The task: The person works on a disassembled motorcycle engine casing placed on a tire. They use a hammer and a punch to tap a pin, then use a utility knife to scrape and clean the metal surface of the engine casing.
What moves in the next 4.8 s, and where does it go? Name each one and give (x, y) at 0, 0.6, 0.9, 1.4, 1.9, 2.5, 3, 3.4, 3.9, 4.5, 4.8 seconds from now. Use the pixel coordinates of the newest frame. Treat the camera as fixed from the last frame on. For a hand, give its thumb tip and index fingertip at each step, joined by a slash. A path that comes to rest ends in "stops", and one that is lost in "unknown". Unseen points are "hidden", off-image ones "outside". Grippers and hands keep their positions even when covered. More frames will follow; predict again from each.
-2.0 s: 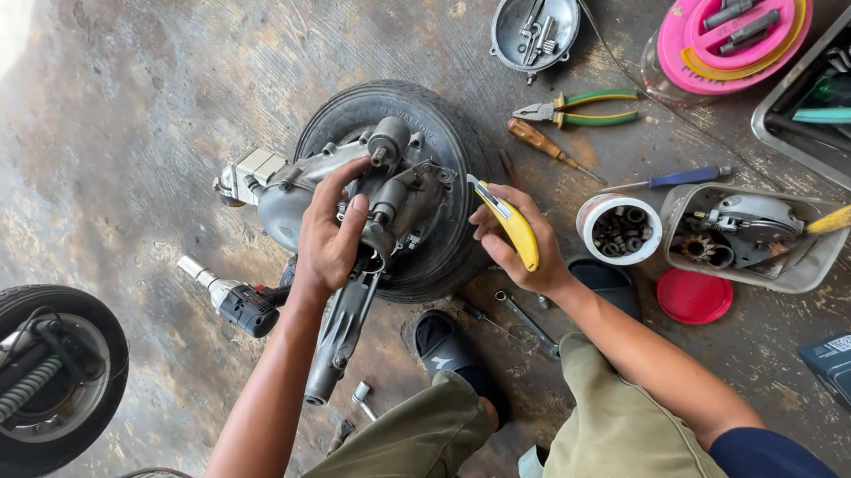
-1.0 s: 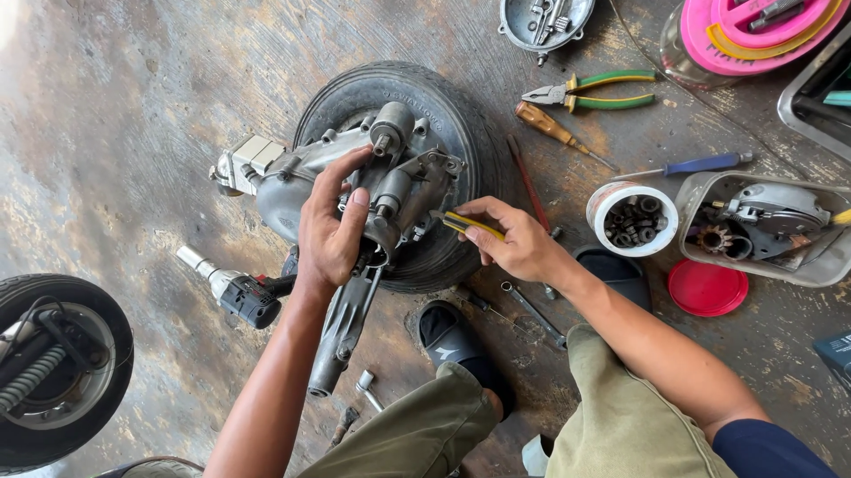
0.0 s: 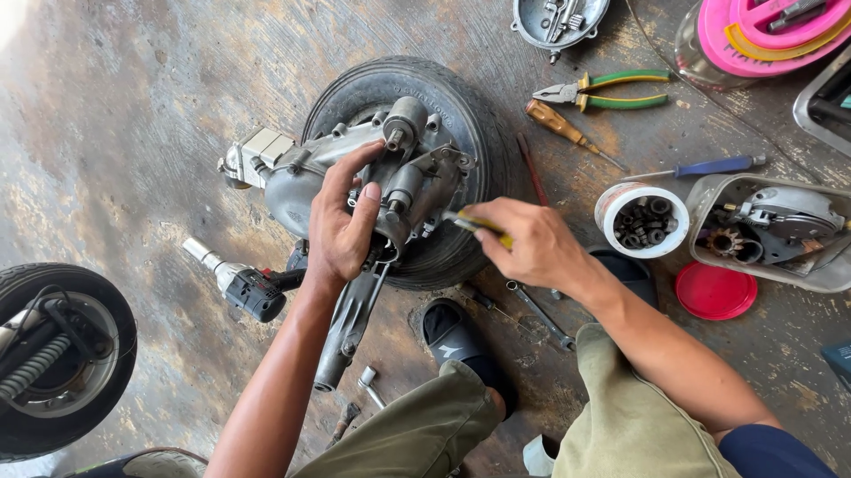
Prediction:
yellow utility knife: (487, 230) (480, 219) (484, 219) (509, 228) (514, 233) (587, 182) (556, 190) (491, 230) (482, 232) stops
left hand: (376, 185)/(382, 143) (375, 186)/(381, 145) (374, 183)/(379, 144) (400, 180)/(411, 165) (472, 233)/(462, 227) (494, 248)/(473, 240) (349, 163)/(358, 120) (366, 181)/(383, 139) (363, 186)/(370, 147) (352, 182)/(370, 156) (355, 182)/(374, 159)
right hand: (481, 230)/(467, 217) (485, 226)/(474, 211) (489, 230)/(476, 209) (508, 237)/(490, 218) (503, 246)/(493, 220) (592, 174)/(593, 149) (552, 195)/(542, 166) (479, 236)/(466, 209) (467, 228)/(454, 218) (467, 234)/(451, 220) (467, 238)/(450, 224)

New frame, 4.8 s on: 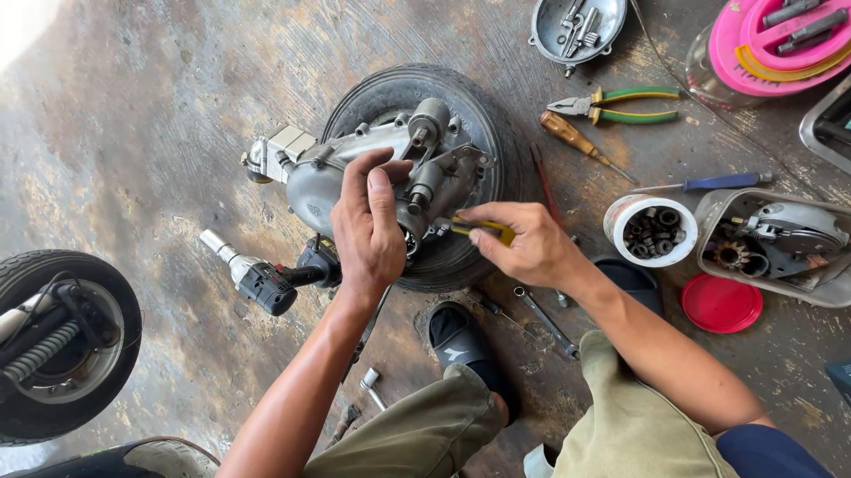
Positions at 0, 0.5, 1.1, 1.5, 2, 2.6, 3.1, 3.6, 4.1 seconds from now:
yellow utility knife: (487, 228) (489, 229) (508, 221) (533, 256) (511, 241) (470, 251) (484, 244) (475, 237) (489, 202)
left hand: (377, 172)/(393, 153) (378, 174)/(396, 155) (330, 173)/(370, 151) (347, 184)/(361, 156) (356, 190)/(360, 163) (355, 193)/(362, 165) (355, 194)/(359, 166) (350, 196)/(355, 167) (351, 198)/(365, 164)
right hand: (477, 236)/(461, 222) (477, 233)/(461, 218) (503, 232)/(484, 217) (538, 240)/(495, 206) (486, 253)/(485, 193) (451, 232)/(436, 212) (463, 227)/(455, 203) (453, 215)/(434, 188) (453, 193)/(445, 158)

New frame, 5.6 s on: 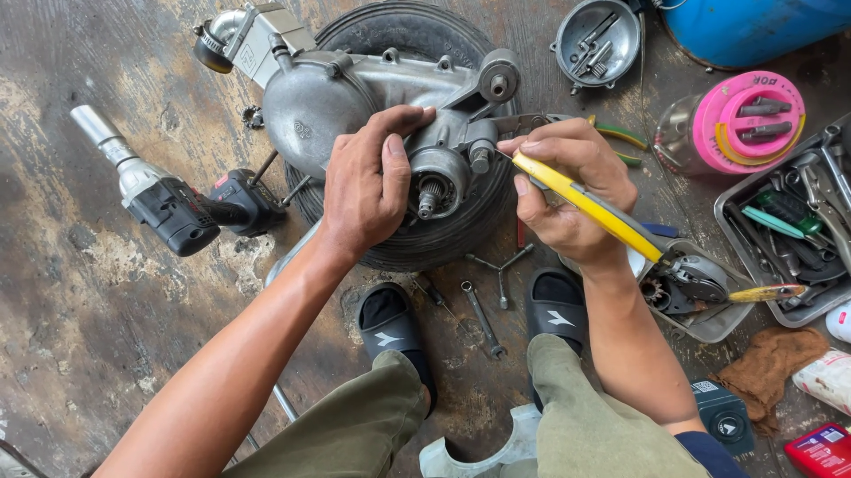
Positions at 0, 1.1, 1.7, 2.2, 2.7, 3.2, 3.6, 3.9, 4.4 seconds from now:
yellow utility knife: (588, 204) (604, 178) (596, 185) (586, 204) (584, 206) (583, 211) (584, 212) (580, 213) (568, 222)
right hand: (516, 174)/(525, 150) (512, 163)/(510, 146) (508, 161)/(510, 142) (505, 169)/(511, 153) (504, 171)/(508, 157) (507, 172)/(513, 157) (507, 175)/(514, 159) (505, 177)/(511, 161) (500, 187)/(506, 169)

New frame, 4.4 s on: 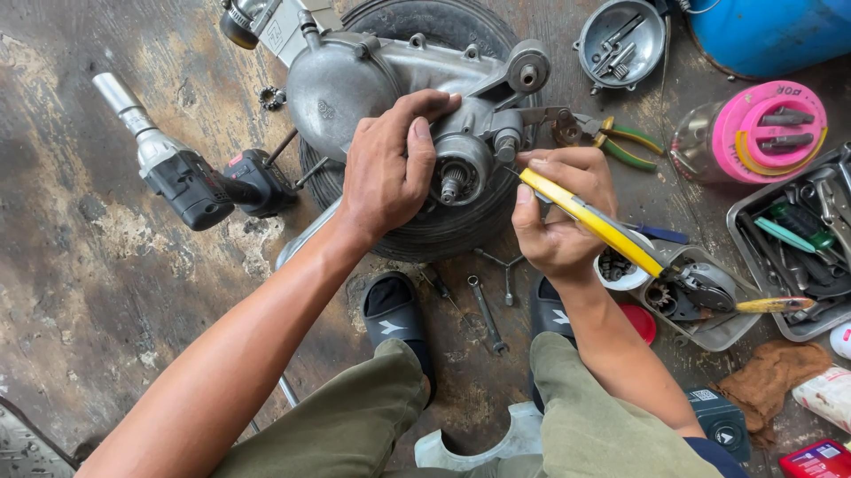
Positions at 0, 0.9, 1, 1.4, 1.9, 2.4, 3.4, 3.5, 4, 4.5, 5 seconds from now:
yellow utility knife: (593, 220) (548, 221) (543, 221) (536, 221) (548, 231) (546, 226) (551, 214) (546, 214) (533, 215) (532, 216) (539, 218)
right hand: (524, 181)/(532, 163) (508, 184)/(539, 166) (500, 180)/(533, 166) (503, 180)/(523, 169) (514, 183)/(532, 174) (510, 181)/(527, 172) (511, 173)/(530, 163) (510, 172)/(528, 163) (498, 174)/(517, 164) (499, 176)/(521, 170) (502, 185)/(525, 177)

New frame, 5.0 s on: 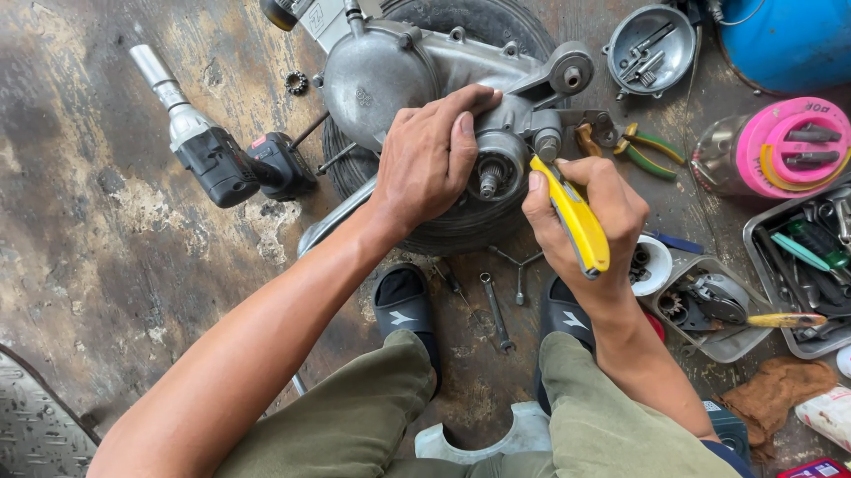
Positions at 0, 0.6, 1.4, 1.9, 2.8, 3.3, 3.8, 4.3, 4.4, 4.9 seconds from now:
yellow utility knife: (573, 214) (566, 215) (575, 219) (613, 270) (618, 255) (582, 232) (624, 241) (685, 272) (692, 274) (768, 269)
left hand: (469, 119)/(486, 87) (470, 118)/(488, 86) (468, 122)/(496, 86) (466, 123)/(497, 89) (480, 125)/(504, 94) (480, 127)/(502, 96) (481, 126)/(505, 99) (593, 230)/(588, 209) (593, 233)/(589, 222) (550, 274)/(542, 267)
right hand: (538, 180)/(563, 172) (535, 177)/(559, 171) (539, 176)/(559, 171) (587, 220)/(600, 217) (575, 216)/(599, 191) (550, 188)/(567, 175) (575, 205)/(591, 180) (629, 262)/(645, 223) (632, 266)/(650, 228) (716, 255)/(739, 219)

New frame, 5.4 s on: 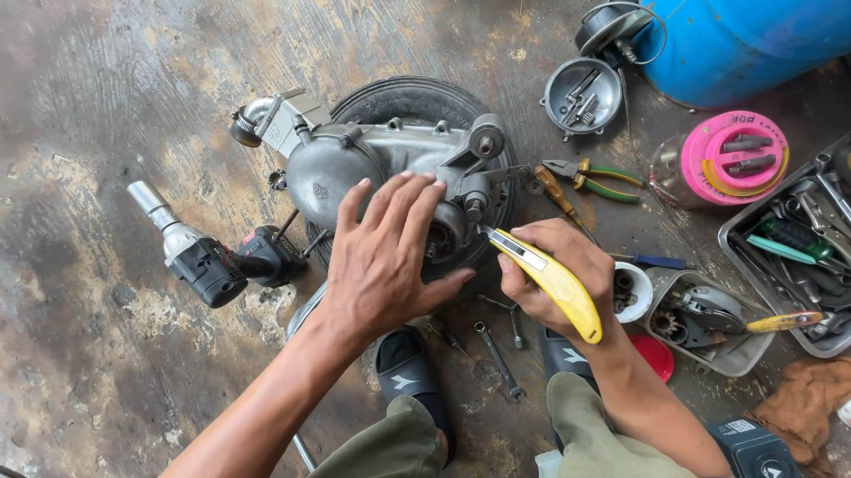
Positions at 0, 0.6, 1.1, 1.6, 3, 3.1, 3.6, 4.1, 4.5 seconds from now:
yellow utility knife: (551, 279) (543, 274) (513, 269) (513, 264) (580, 273) (581, 274) (621, 265) (535, 268) (518, 259)
left hand: (467, 272)/(438, 179) (445, 266)/(449, 194) (449, 258)/(422, 168) (447, 254)/(421, 168) (479, 257)/(468, 241) (485, 258)/(480, 246) (473, 294)/(455, 281) (465, 287)/(438, 276) (370, 230)/(389, 219)
right hand: (508, 253)/(518, 232) (500, 251)/(512, 228) (478, 238)/(489, 228) (482, 239)/(487, 220) (539, 273)/(533, 241) (540, 273)/(536, 244) (575, 258)/(574, 226) (494, 247)/(503, 219) (481, 236)/(494, 216)

